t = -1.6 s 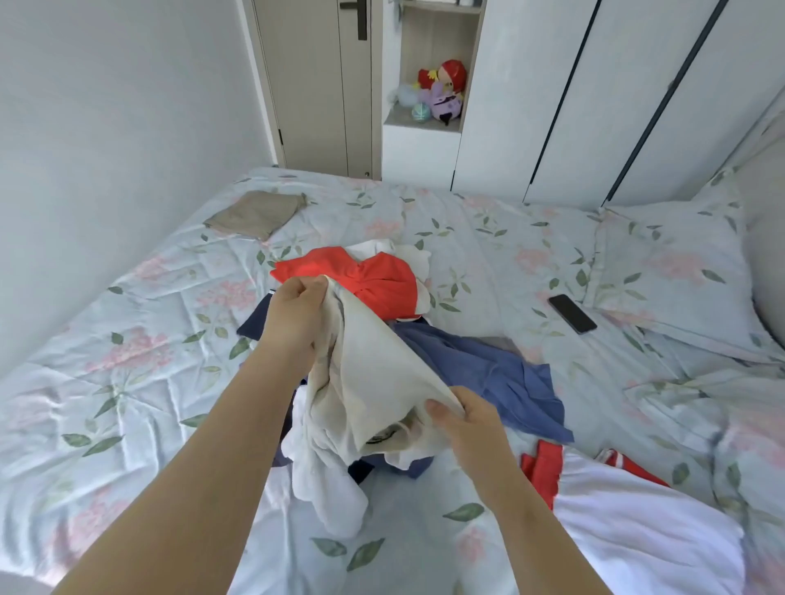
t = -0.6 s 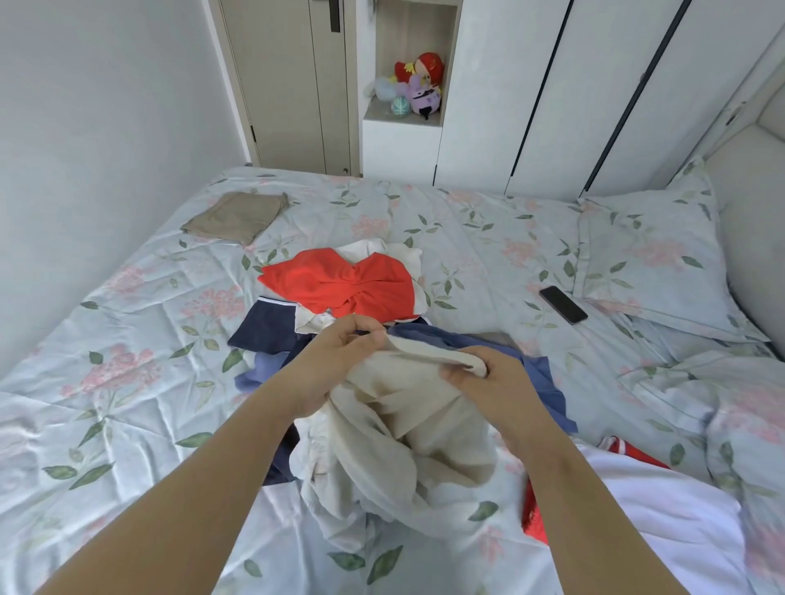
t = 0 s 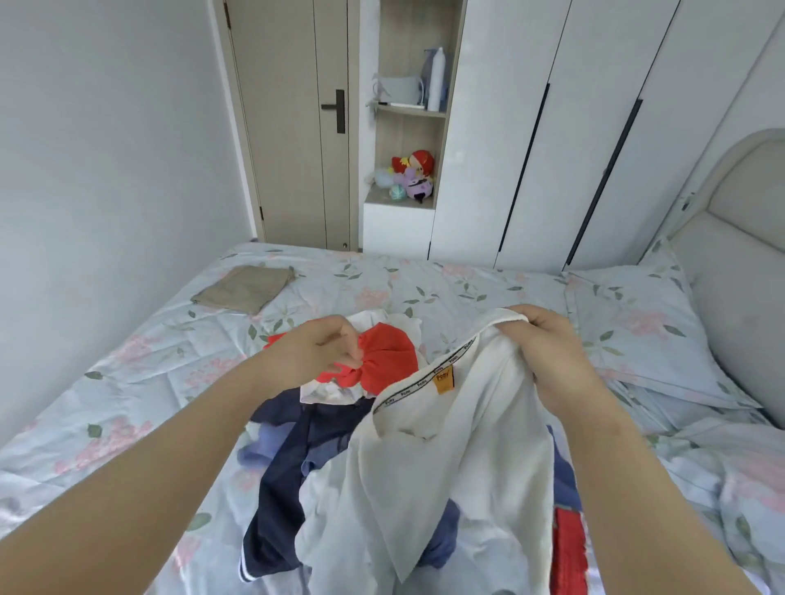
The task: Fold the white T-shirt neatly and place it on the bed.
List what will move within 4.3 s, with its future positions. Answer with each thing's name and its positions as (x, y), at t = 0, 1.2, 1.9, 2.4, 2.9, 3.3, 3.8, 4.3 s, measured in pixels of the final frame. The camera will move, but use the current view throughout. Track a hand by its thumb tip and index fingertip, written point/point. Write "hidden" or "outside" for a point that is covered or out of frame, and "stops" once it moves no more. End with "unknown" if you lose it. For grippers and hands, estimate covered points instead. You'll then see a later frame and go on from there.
white T-shirt with grey lettering: (435, 472) (404, 452) (412, 539) outside outside (339, 519) (360, 445) (364, 494)
left hand: (354, 340)/(357, 350) (325, 345)/(312, 337) (272, 393)/(267, 402) (81, 289)/(97, 345) (242, 449)/(239, 430) (268, 391)/(259, 402) (313, 342)/(306, 351) (278, 442)/(274, 449)
right hand: (491, 320)/(483, 323) (497, 359)/(522, 369) (590, 424)/(593, 450) outside (569, 430)/(587, 463) (473, 402)/(469, 410) (451, 344)/(451, 340) (377, 446)/(387, 428)

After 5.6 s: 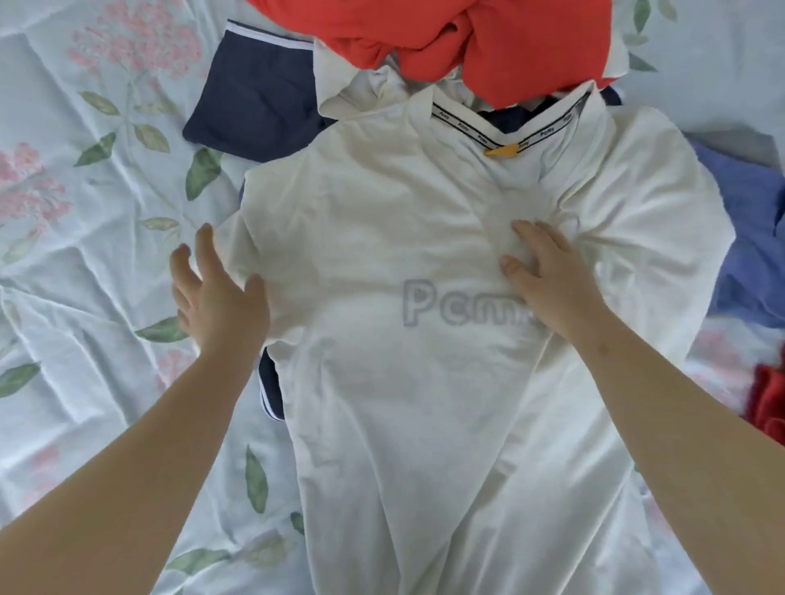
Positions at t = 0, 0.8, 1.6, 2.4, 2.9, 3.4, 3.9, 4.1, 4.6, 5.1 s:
white T-shirt with grey lettering: (442, 350) (491, 372) (526, 367) (610, 363) (562, 371) (569, 390) (501, 367) (484, 364) (525, 425) (538, 432)
left hand: (254, 276)/(208, 226) (491, 286)/(488, 245) (506, 270)/(489, 237) (625, 259)/(627, 209) (672, 248)/(677, 188) (666, 286)/(668, 240) (543, 460)/(547, 413) (507, 527)/(509, 479) (513, 586)/(516, 524) outside/(507, 558)
right hand: (503, 253)/(510, 221) (591, 289)/(575, 257) outside outside (741, 333)/(743, 356) outside (658, 461)/(650, 443) (610, 518)/(630, 508) outside outside

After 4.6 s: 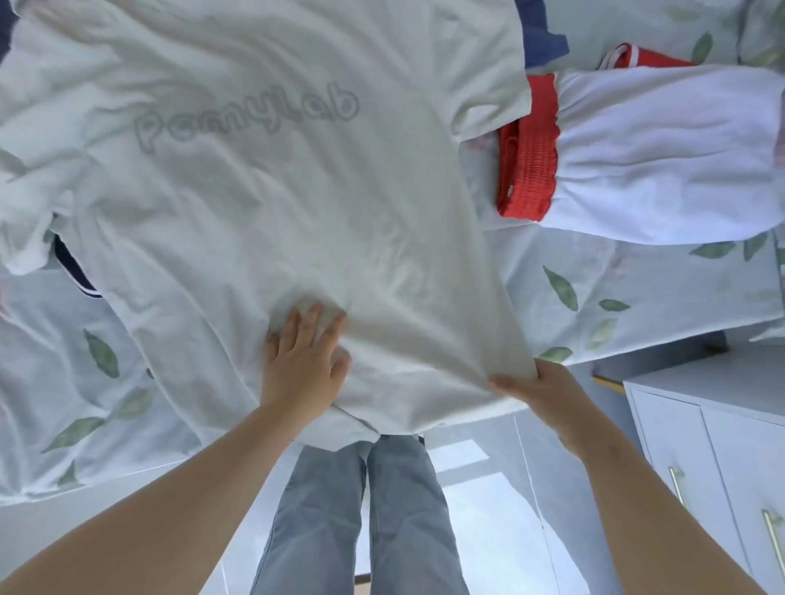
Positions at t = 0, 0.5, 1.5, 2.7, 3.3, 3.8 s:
white T-shirt with grey lettering: (282, 202) (294, 204) (252, 210) (267, 216) (293, 211) (282, 203)
left hand: (346, 347)/(342, 306) (348, 375)/(341, 333) (114, 466)/(104, 468) (350, 335)/(361, 320) (404, 352)/(391, 310) (400, 344)/(393, 305)
right hand: (484, 383)/(490, 374) (533, 376)/(537, 368) (347, 383)/(358, 351) (457, 390)/(439, 368) (509, 380)/(518, 369) (528, 363)/(521, 337)

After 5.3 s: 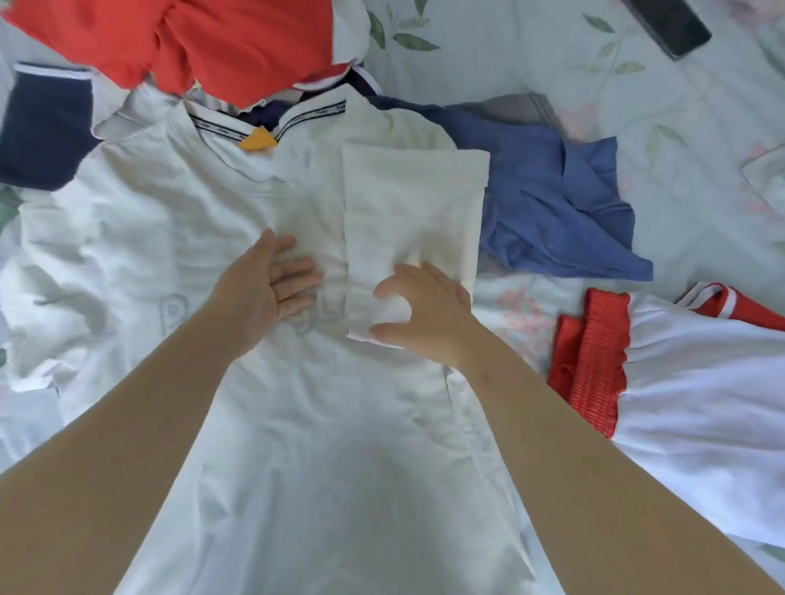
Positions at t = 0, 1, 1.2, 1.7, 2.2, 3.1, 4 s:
white T-shirt with grey lettering: (307, 356) (186, 372) (175, 374) (206, 370) (259, 367) (302, 278) (205, 322)
left hand: (277, 230)/(304, 239) (55, 313)/(36, 327) outside/(10, 299) (160, 289)/(169, 257) (172, 311)/(185, 277) (461, 234)/(452, 192) (125, 149)/(169, 166)
right hand: (374, 323)/(373, 290) (178, 308)/(195, 256) (179, 309)/(193, 256) (206, 305)/(226, 252) (343, 286)/(353, 257) (435, 348)/(443, 346) (168, 440)/(149, 333)

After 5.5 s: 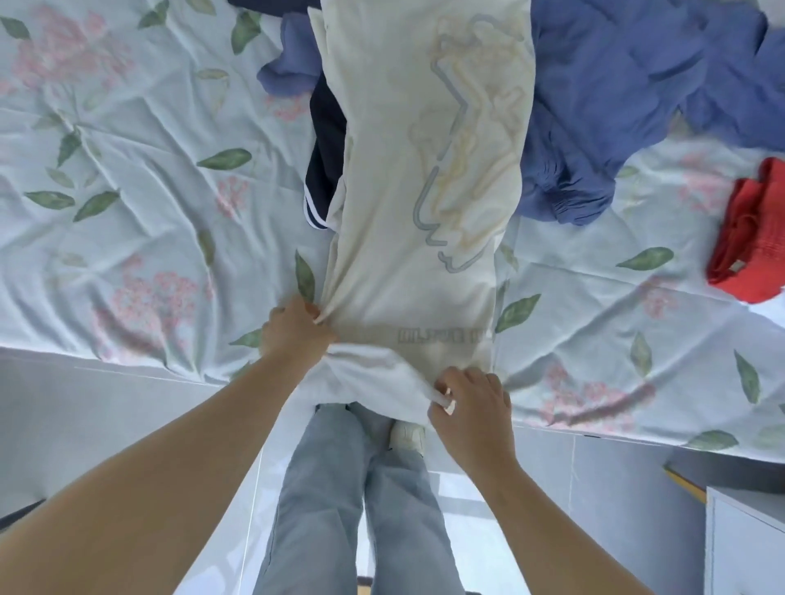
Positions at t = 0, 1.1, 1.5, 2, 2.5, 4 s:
white T-shirt with grey lettering: (417, 196) (419, 243) (422, 245) (420, 269) (422, 325) (431, 61)
left hand: (329, 334)/(314, 315) (335, 374)/(328, 364) (327, 388)/(321, 384) (333, 443)/(327, 418) (291, 500)/(280, 466) (332, 28)/outside
right hand: (438, 405)/(435, 393) (488, 413)/(497, 413) (491, 424)/(494, 430) (476, 451)/(480, 454) (541, 526)/(522, 511) (544, 44)/(565, 49)

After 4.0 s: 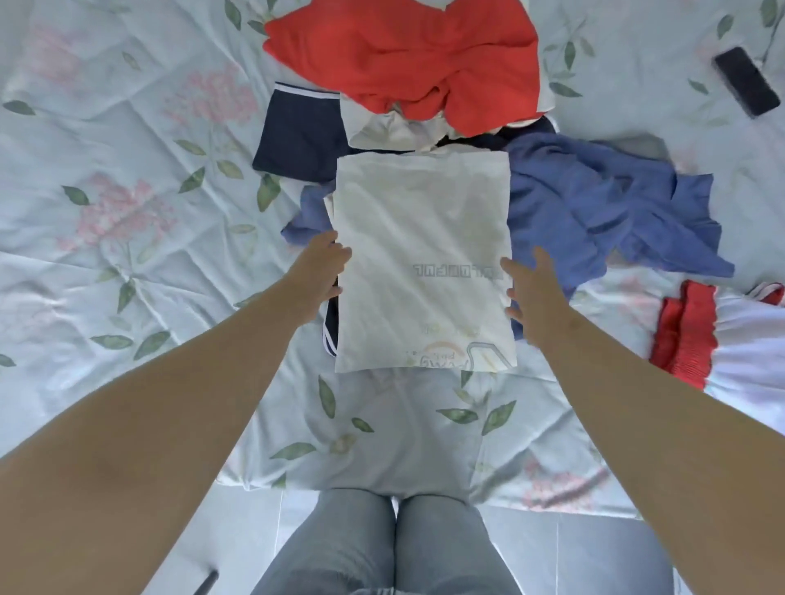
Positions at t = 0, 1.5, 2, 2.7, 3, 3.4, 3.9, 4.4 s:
white T-shirt with grey lettering: (423, 260) (421, 290) (424, 291) (440, 320) (454, 385) (538, 433) (552, 455) (554, 440)
left hand: (352, 251)/(346, 236) (374, 304)/(338, 308) (383, 325)/(369, 331) (362, 296)/(356, 283) (373, 383)/(362, 360) (452, 366)/(450, 377) (490, 465)/(483, 466) (494, 408)/(491, 400)
right hand: (504, 255)/(521, 245) (474, 310)/(484, 316) (465, 320)/(472, 309) (541, 320)/(528, 302) (552, 400)/(541, 389) (643, 446)/(645, 437) (626, 508)/(617, 503) (617, 437)/(620, 438)

